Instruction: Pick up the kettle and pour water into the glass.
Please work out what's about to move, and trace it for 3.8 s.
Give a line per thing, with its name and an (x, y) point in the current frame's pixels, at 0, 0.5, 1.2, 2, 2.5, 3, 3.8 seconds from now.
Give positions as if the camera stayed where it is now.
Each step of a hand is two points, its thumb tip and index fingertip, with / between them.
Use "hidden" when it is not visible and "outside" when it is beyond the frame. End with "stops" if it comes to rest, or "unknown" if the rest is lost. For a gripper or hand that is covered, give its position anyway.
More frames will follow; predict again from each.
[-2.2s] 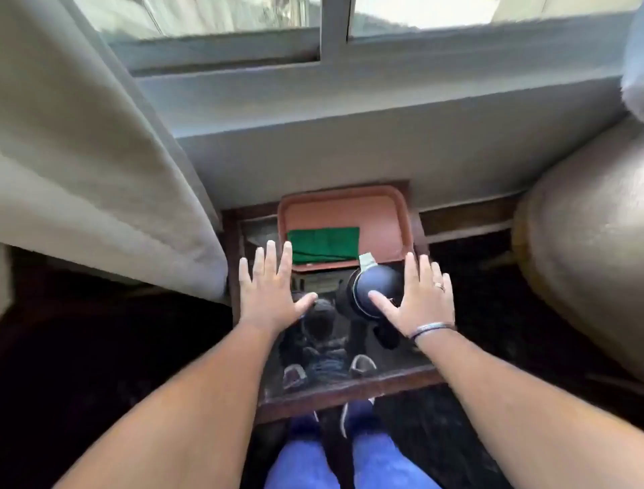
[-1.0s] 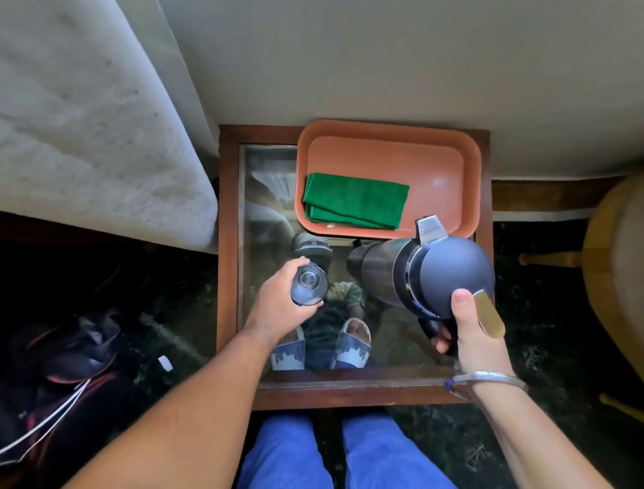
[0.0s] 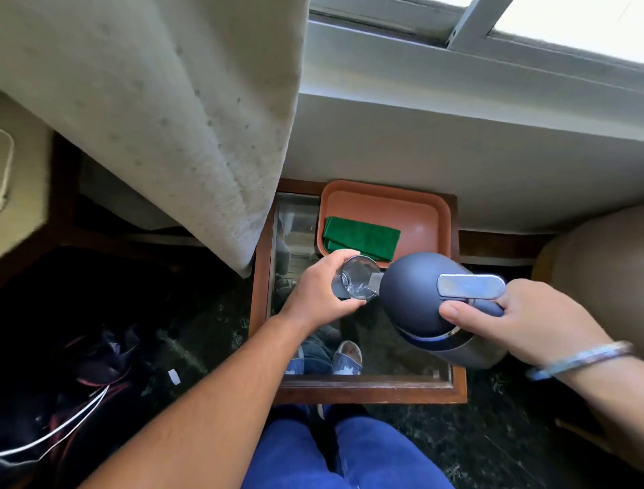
steel kettle with black lid: (440, 308) (449, 295) (453, 273) (465, 272) (470, 261) (464, 259) (458, 253)
clear drinking glass: (356, 278) (361, 281) (362, 274) (367, 274) (367, 271) (366, 266) (365, 263)
left hand: (364, 300)/(359, 256) (365, 302)/(361, 254) (372, 294)/(365, 249) (374, 295)/(364, 250) (375, 293)/(363, 248) (376, 290)/(361, 246) (375, 286)/(361, 243)
right hand: (442, 310)/(513, 340) (427, 303)/(498, 313) (416, 295)/(522, 292) (425, 315)/(544, 305) (425, 323)/(551, 308) (425, 318)/(542, 304) (420, 304)/(532, 291)

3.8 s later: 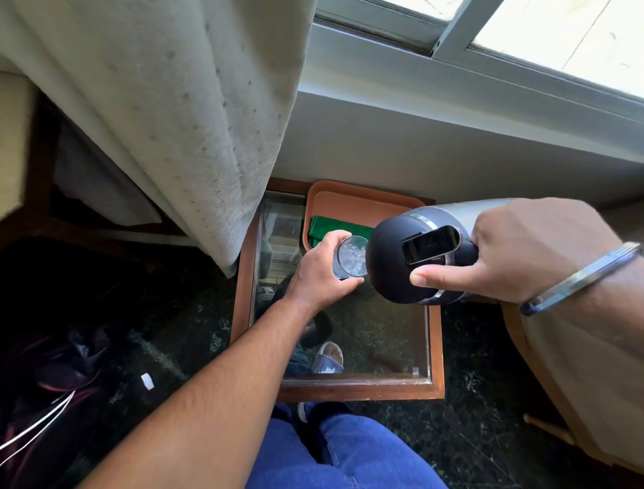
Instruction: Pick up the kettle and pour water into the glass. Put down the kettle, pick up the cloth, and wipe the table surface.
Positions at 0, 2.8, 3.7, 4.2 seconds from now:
steel kettle with black lid: (438, 252) (426, 311) stops
clear drinking glass: (352, 257) hidden (291, 243) (291, 243)
green cloth: (340, 228) (340, 228) (328, 270) (318, 280)

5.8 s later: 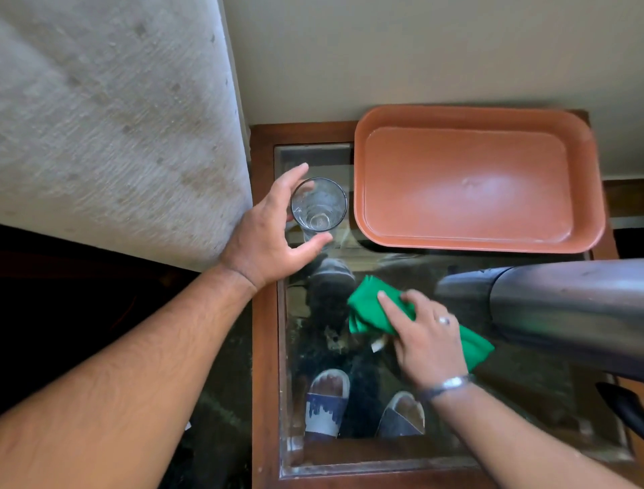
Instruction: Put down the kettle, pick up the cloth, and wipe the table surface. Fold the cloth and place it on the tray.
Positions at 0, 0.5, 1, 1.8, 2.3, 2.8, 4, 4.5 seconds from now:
green cloth: (418, 323) (440, 379) (446, 320) (463, 275) (432, 326) (399, 356) (438, 203) (441, 199)
left hand: (329, 234)/(301, 161) (347, 307)/(284, 225) (361, 324)/(311, 281) (360, 324)/(311, 280) (356, 329)/(311, 279) (349, 321)/(314, 276) (391, 236)/(393, 226) (401, 205)/(409, 168)
right hand: (399, 343)/(386, 300) (427, 398)/(404, 360) (459, 309)/(501, 288) (450, 307)/(475, 274) (417, 347)/(408, 294) (428, 376)/(440, 333) (483, 249)/(456, 229) (455, 213)/(452, 175)

